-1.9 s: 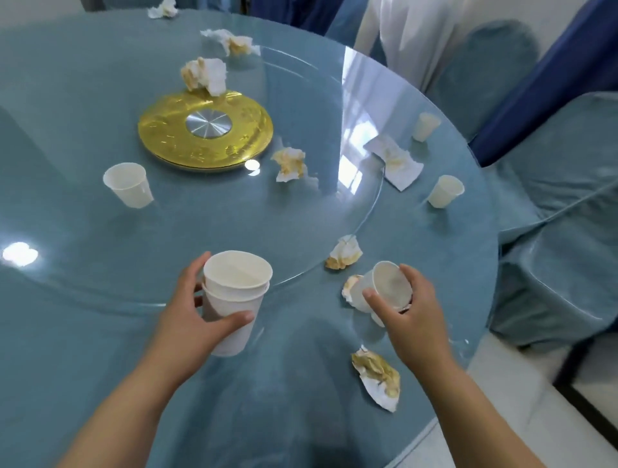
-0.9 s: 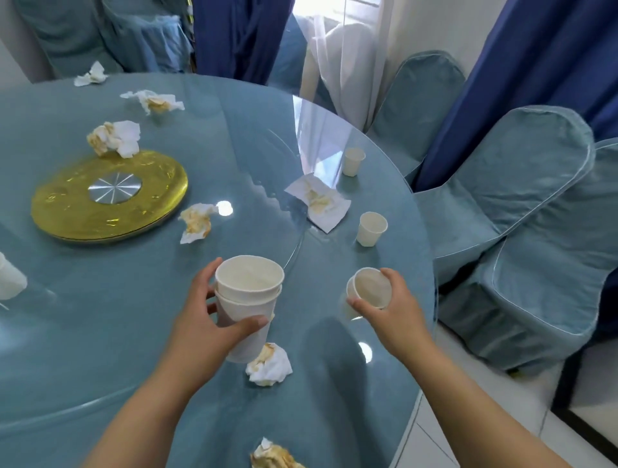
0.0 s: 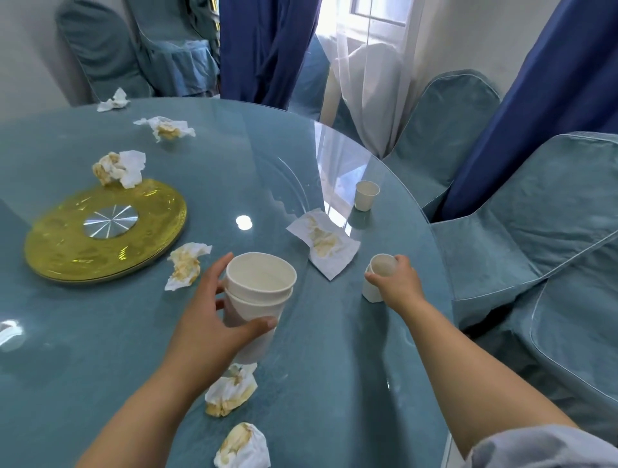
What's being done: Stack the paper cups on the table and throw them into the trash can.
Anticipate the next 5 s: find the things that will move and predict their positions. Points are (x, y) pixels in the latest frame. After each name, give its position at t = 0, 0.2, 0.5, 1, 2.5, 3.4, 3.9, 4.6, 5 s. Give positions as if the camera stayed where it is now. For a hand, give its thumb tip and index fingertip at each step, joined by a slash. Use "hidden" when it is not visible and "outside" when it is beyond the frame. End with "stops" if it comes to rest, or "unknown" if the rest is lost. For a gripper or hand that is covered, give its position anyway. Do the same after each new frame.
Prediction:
stack of large white paper cups: (257, 303) (248, 323) (242, 417) outside (335, 209) (344, 188) (378, 292) outside hidden
small white paper cup: (382, 268) (386, 278) (411, 317) (499, 409) (412, 165) (355, 166) (355, 188) (302, 336) (134, 422)
small white paper cup: (377, 278) (379, 289) (401, 331) (490, 442) (408, 170) hidden hidden hidden hidden
small white paper cup: (374, 289) (373, 299) (388, 335) (451, 431) (396, 181) hidden hidden hidden hidden
small white paper cup: (366, 195) (366, 195) (366, 195) (366, 195) (366, 195) (356, 190) (346, 222) (290, 387) outside
left hand: (276, 321)/(236, 251) (270, 341)/(224, 262) (274, 430)/(202, 337) outside/(260, 446) (350, 215)/(303, 185) (354, 190)/(314, 169) (383, 284)/(338, 282) unknown
right hand: (367, 272)/(392, 258) (369, 280)/(395, 267) (389, 322)/(416, 295) (474, 428)/(500, 355) (403, 165)/(411, 151) (351, 170)/(347, 155) (355, 193)/(340, 171) (300, 372)/(277, 307) outside/(110, 374)

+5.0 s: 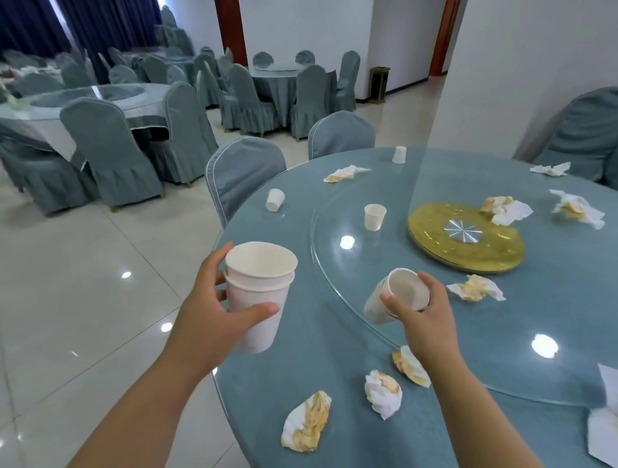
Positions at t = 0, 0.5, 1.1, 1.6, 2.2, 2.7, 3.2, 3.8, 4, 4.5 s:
stack of large white paper cups: (259, 293) (191, 251) (219, 203) (264, 181) (303, 177) (318, 183) (305, 189) (280, 219) (277, 221) (276, 222)
small white paper cup: (405, 291) (339, 285) (328, 250) (337, 201) (379, 181) (377, 196) (347, 209) (285, 242) (282, 247) (276, 232)
small white paper cup: (378, 308) (317, 292) (308, 254) (321, 206) (364, 186) hidden hidden hidden hidden hidden
small white paper cup: (375, 217) (375, 217) (375, 217) (375, 217) (375, 217) (375, 217) (335, 229) (272, 254) (270, 255) (251, 232)
left hand: (275, 305)/(235, 245) (197, 261)/(182, 206) (221, 210)/(217, 169) (264, 182)/(268, 160) (303, 179)/(306, 155) (316, 183)/(323, 163) (302, 190)/(311, 169) (269, 228)/(279, 202) (265, 231)/(279, 204) (252, 220)/(257, 209)
right hand: (385, 291)/(416, 269) (314, 287)/(353, 268) (311, 246)/(342, 239) (322, 197)/(354, 196) (369, 172)/(394, 182) (368, 190)/(390, 195) (337, 202)/(359, 207) (276, 237)/(297, 237) (268, 240)/(298, 245) (272, 222)/(278, 217)

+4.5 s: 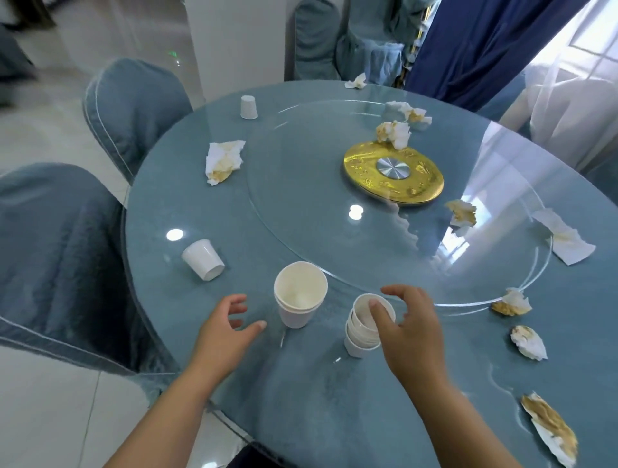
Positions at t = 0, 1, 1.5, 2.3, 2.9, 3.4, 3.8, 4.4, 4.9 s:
small white paper cup: (203, 260) (210, 258) (182, 224) (163, 133) (193, 125) (195, 122) (196, 123) (195, 125) (187, 139)
small white paper cup: (248, 107) (248, 107) (248, 107) (248, 107) (248, 107) (248, 107) (246, 111) (239, 115) (235, 141)
left hand: (265, 322)/(248, 298) (221, 257)/(210, 245) (195, 229)/(171, 203) (178, 144)/(154, 118) (202, 137)/(186, 118) (205, 131)/(191, 118) (206, 134)/(190, 121) (204, 136)/(190, 118) (199, 152)/(187, 133)
right hand: (372, 305)/(381, 292) (312, 249)/(330, 242) (275, 197)/(284, 189) (221, 125)/(228, 122) (227, 116)/(230, 114) (234, 105)/(245, 84) (237, 105)/(244, 96) (226, 104)/(233, 93) (215, 125)/(235, 119)

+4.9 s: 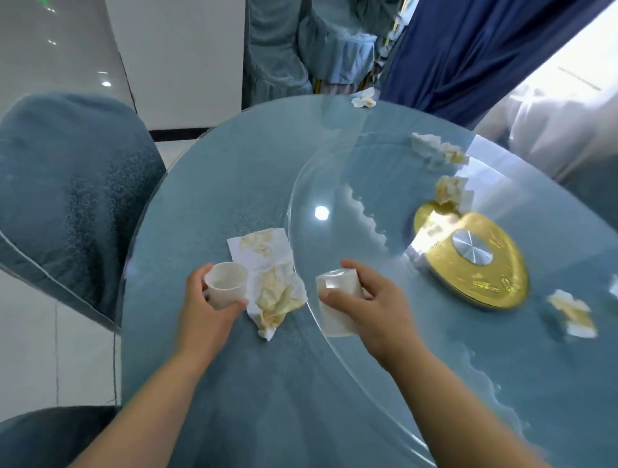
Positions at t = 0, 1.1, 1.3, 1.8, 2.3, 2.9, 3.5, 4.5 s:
small white paper cup: (226, 285) outside outside outside outside outside outside hidden
small white paper cup: (339, 301) outside outside outside outside outside outside hidden
left hand: (247, 299)/(215, 263) outside outside outside outside outside outside outside
right hand: (321, 296)/(336, 264) outside outside outside outside outside outside unknown

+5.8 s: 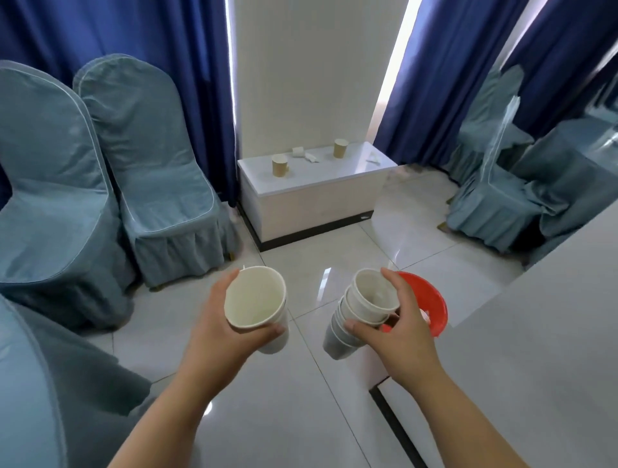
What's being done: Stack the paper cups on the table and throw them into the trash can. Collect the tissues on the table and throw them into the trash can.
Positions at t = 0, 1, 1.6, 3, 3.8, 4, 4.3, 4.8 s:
stack of large white paper cups: (258, 307) (356, 218) (401, 212) (416, 292) (416, 292) hidden hidden hidden
small white paper cup: (357, 317) (426, 235) (448, 232) hidden hidden hidden hidden hidden
small white paper cup: (368, 303) (433, 222) (455, 223) hidden hidden hidden hidden hidden
small white paper cup: (375, 292) (437, 217) (459, 221) hidden hidden hidden hidden hidden
left hand: (284, 335)/(247, 271) (385, 204)/(376, 174) (426, 187)/(427, 170) (471, 230)/(474, 230) (407, 310)/(415, 322) (364, 346)/(373, 361) (280, 419)/(285, 440) outside
right hand: (349, 328)/(377, 272) (421, 231)/(442, 209) (454, 221)/(489, 225) (470, 243)/(474, 251) (384, 320)/(384, 332) (326, 362)/(322, 380) (214, 424)/(202, 439) outside

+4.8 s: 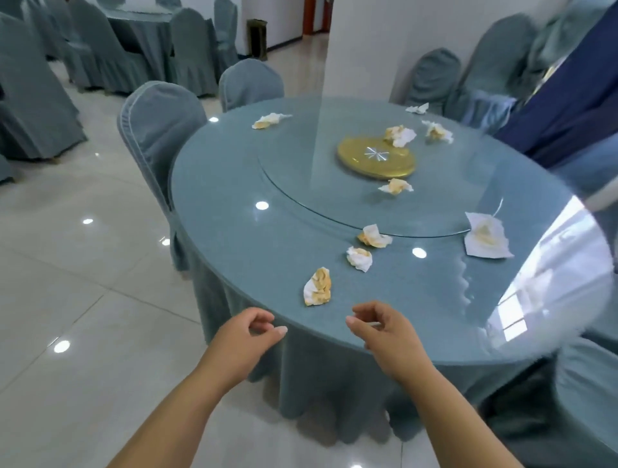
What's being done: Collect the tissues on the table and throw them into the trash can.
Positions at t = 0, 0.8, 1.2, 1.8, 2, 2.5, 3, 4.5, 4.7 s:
oblong brown-stained tissue: (318, 287) (326, 280) (323, 267) (328, 242) (346, 237) (405, 223) (425, 212) (386, 196) (361, 192)
balled white stained tissue: (359, 259) (359, 259) (359, 259) (364, 258) (384, 272) (469, 255) (478, 236) hidden hidden
crumpled yellow-stained tissue: (374, 236) (374, 236) (371, 235) (371, 258) (390, 273) (467, 260) (474, 241) (399, 195) (406, 196)
flat stained white tissue: (487, 235) (487, 235) (487, 235) (487, 235) (487, 235) (487, 235) (482, 235) (406, 196) (411, 198)
left hand: (284, 325)/(275, 317) (326, 293)/(330, 275) (322, 277)/(327, 264) (329, 248)/(333, 239) (347, 242)/(351, 233) (405, 227)/(406, 220) (424, 214)/(422, 209) (386, 194)/(383, 194) (362, 190)/(358, 191)
right hand: (347, 318)/(351, 312) (385, 256)/(389, 254) (357, 251)/(365, 233) (367, 261)/(367, 248) (386, 272)/(388, 266) (466, 255)/(475, 255) (479, 238)/(488, 230) (401, 193)/(404, 186) (412, 193)/(412, 187)

